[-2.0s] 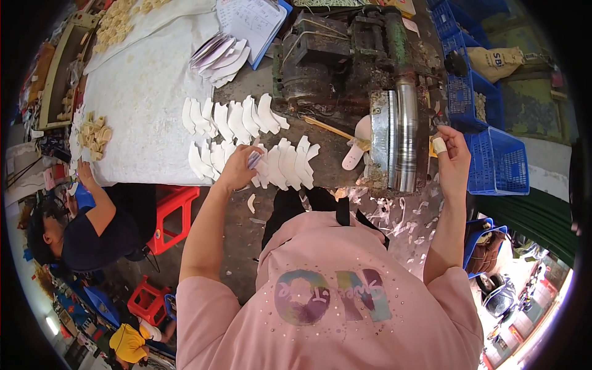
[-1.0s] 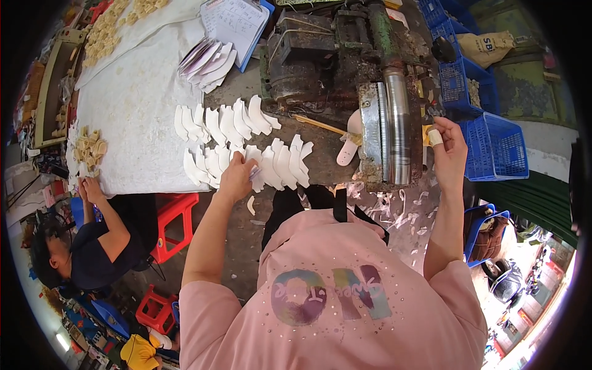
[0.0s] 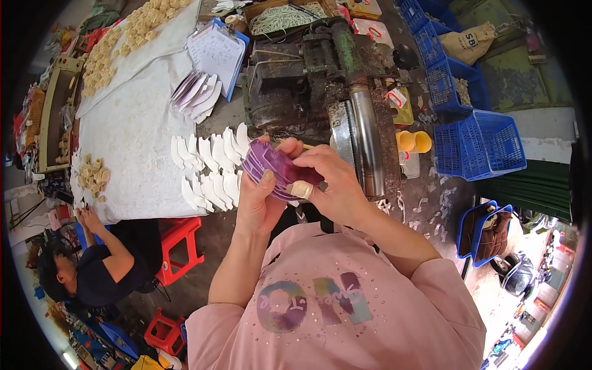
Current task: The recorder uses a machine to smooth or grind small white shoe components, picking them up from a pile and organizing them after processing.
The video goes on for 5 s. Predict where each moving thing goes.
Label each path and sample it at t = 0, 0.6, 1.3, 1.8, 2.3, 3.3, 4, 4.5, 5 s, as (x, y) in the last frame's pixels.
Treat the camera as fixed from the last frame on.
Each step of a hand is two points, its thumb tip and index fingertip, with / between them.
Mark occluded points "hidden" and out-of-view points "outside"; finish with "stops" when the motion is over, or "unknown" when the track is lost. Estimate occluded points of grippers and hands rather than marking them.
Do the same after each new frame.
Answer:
stack of shiny purple and white shoe pieces: (278, 170) (288, 169) (291, 166) (302, 165) (298, 168) (230, 217) (291, 185) (315, 180) (324, 180)
curved purple and white shoe piece: hidden hidden hidden hidden (389, 131) (234, 187) stops
left hand: (272, 174)/(267, 137) (279, 169)/(275, 141) (316, 169)/(308, 134) (324, 167)/(301, 132) (301, 177)/(303, 145) (233, 224)/(238, 208) (315, 192)/(310, 162) (344, 188)/(334, 152) (351, 184)/(342, 154)
right hand: (294, 190)/(297, 166) (322, 163)/(326, 152) (317, 164)/(311, 149) (325, 165)/(330, 159) (404, 132)/(406, 131) (400, 129)/(400, 114) (312, 186)/(312, 171) (335, 177)/(335, 162) (343, 174)/(351, 168)

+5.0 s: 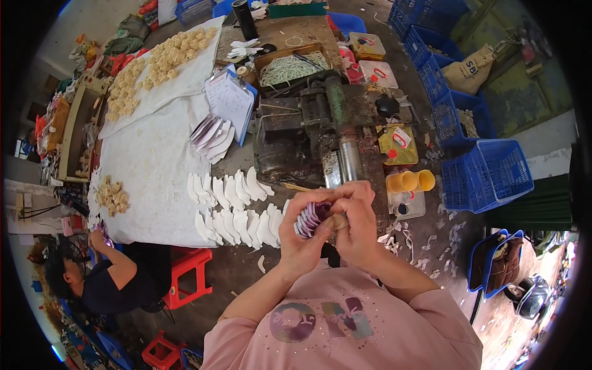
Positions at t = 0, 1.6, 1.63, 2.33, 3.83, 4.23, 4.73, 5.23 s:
stack of shiny purple and white shoe pieces: (312, 219) (224, 248) (225, 248) (296, 221) (225, 216) (215, 250) (267, 222) (269, 205)
curved purple and white shoe piece: hidden hidden hidden hidden (238, 201) (223, 228) hidden hidden
left hand: (335, 223)/(326, 198) (234, 255)/(242, 240) (234, 256)/(242, 240) (314, 229)/(308, 205) (228, 220)/(226, 202) (224, 259)/(231, 244) (281, 229)/(278, 207) (286, 204)/(276, 185)
right hand: (330, 214)/(335, 210) (393, 171)/(395, 157) (393, 170)/(395, 157) (316, 220)/(310, 205) (389, 176)/(388, 163) (384, 173)/(385, 159) (295, 226)/(292, 210) (363, 184)/(363, 176)

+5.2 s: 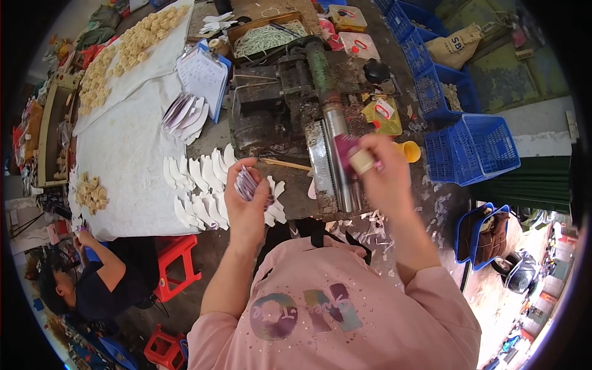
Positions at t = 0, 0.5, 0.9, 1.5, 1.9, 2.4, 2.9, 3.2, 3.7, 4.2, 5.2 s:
stack of shiny purple and white shoe pieces: (249, 185) (321, 189) (178, 213) (197, 234) (198, 238) (203, 233) (203, 228) (195, 233) (179, 225) (199, 229) (202, 228)
curved purple and white shoe piece: (345, 154) (330, 171) (181, 196) (194, 207) hidden hidden hidden hidden hidden hidden hidden
left hand: (268, 183)/(256, 161) (318, 202)/(323, 172) (179, 219)/(175, 202) (199, 241)/(206, 228) (204, 245)/(213, 230) (207, 241)/(205, 226) (204, 236)/(202, 219) (199, 241)/(197, 224) (184, 232)/(182, 214) (201, 236)/(201, 220) (210, 236)/(208, 221)
right hand: (354, 157)/(354, 147) (370, 151)/(369, 145) (338, 347)/(312, 329) outside/(209, 352) (365, 212)/(341, 187) (359, 185)/(347, 165) (326, 197)/(320, 182) (258, 210)/(249, 199) (230, 223)/(219, 222) (232, 224)/(225, 223) (231, 228)/(223, 224)

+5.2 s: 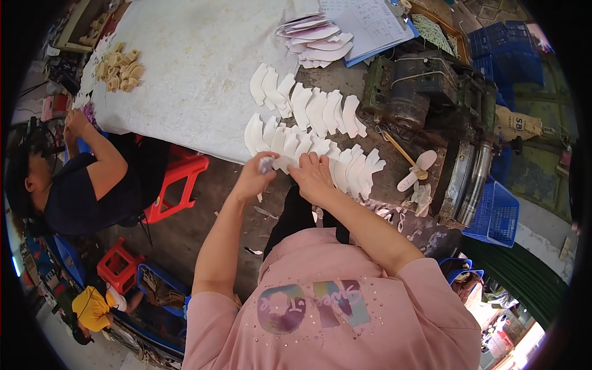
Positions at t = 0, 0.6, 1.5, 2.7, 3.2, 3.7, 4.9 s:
stack of shiny purple and white shoe pieces: (266, 166) (305, 164) (454, 181) (439, 188) (226, 159) (288, 149) (464, 185)
curved purple and white shoe piece: hidden hidden hidden (452, 183) (254, 132) hidden hidden
left hand: (274, 179)/(277, 161) (315, 167)/(307, 130) (472, 196)/(466, 151) (432, 196)/(446, 176) (246, 167)/(259, 147) (298, 170)/(307, 145) (477, 201)/(470, 157)
right hand: (303, 180)/(293, 171) (359, 170)/(360, 153) (452, 187)/(462, 175) (473, 180)/(476, 174) (483, 182)/(486, 172) (478, 190)/(482, 181) (461, 192)/(472, 186)

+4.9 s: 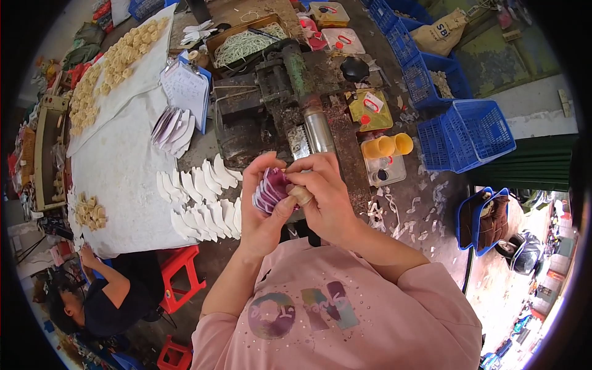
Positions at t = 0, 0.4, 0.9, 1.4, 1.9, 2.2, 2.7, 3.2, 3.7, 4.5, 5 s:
stack of shiny purple and white shoe pieces: (272, 191) (258, 180) (310, 196) (159, 243) (187, 243) (222, 215) (255, 193) (315, 196) (181, 182) (262, 196) (273, 194)
curved purple and white shoe piece: hidden (329, 164) (338, 171) (166, 230) (175, 226) hidden hidden hidden hidden hidden hidden
curved purple and white shoe piece: hidden hidden hidden hidden hidden hidden (281, 177) (341, 171) (195, 179) hidden hidden
left hand: (292, 199)/(269, 156) (268, 176)/(247, 153) (304, 209)/(308, 176) (168, 239)/(161, 223) (189, 252)/(190, 236) (228, 220)/(223, 192) (270, 187)/(250, 159) (309, 210)/(313, 176) (197, 191)/(192, 170) (280, 204)/(278, 166) (294, 193)/(269, 158)
right hand: (290, 193)/(291, 182) (335, 176)/(335, 167) (353, 156)/(348, 147) (365, 145)/(362, 134) (359, 153)/(356, 140) (269, 205)/(262, 193) (304, 186)/(304, 181) (354, 158)/(350, 152) (363, 149)/(360, 137) (280, 198)/(278, 184) (293, 196)/(290, 182)

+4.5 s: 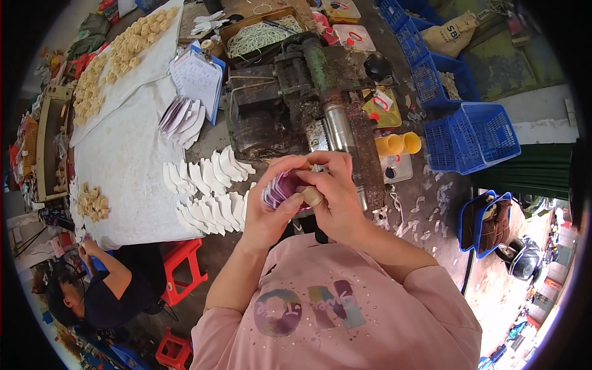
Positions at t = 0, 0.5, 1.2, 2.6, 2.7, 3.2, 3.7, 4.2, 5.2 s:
stack of shiny purple and white shoe pieces: (281, 189) (292, 187) (325, 188) (277, 189) (274, 187) (329, 192) (191, 179) (215, 200) (285, 188)
curved purple and white shoe piece: hidden hidden hidden hidden (295, 174) (365, 171) (213, 162) (202, 174) (205, 178)
left hand: (300, 198)/(298, 159) (315, 187)/(290, 151) (319, 205)/(330, 172) (296, 193)/(289, 165) (297, 184)/(284, 157) (324, 204)/(332, 174) (197, 183)/(194, 164) (210, 204)/(220, 190) (302, 189)/(284, 157)
right hand: (298, 192)/(298, 177) (312, 190)/(310, 176) (372, 159)/(367, 154) (295, 189)/(299, 178) (305, 185)/(311, 177) (368, 165)/(361, 160) (377, 149)/(377, 139) (382, 143)/(382, 134) (305, 188)/(306, 177)

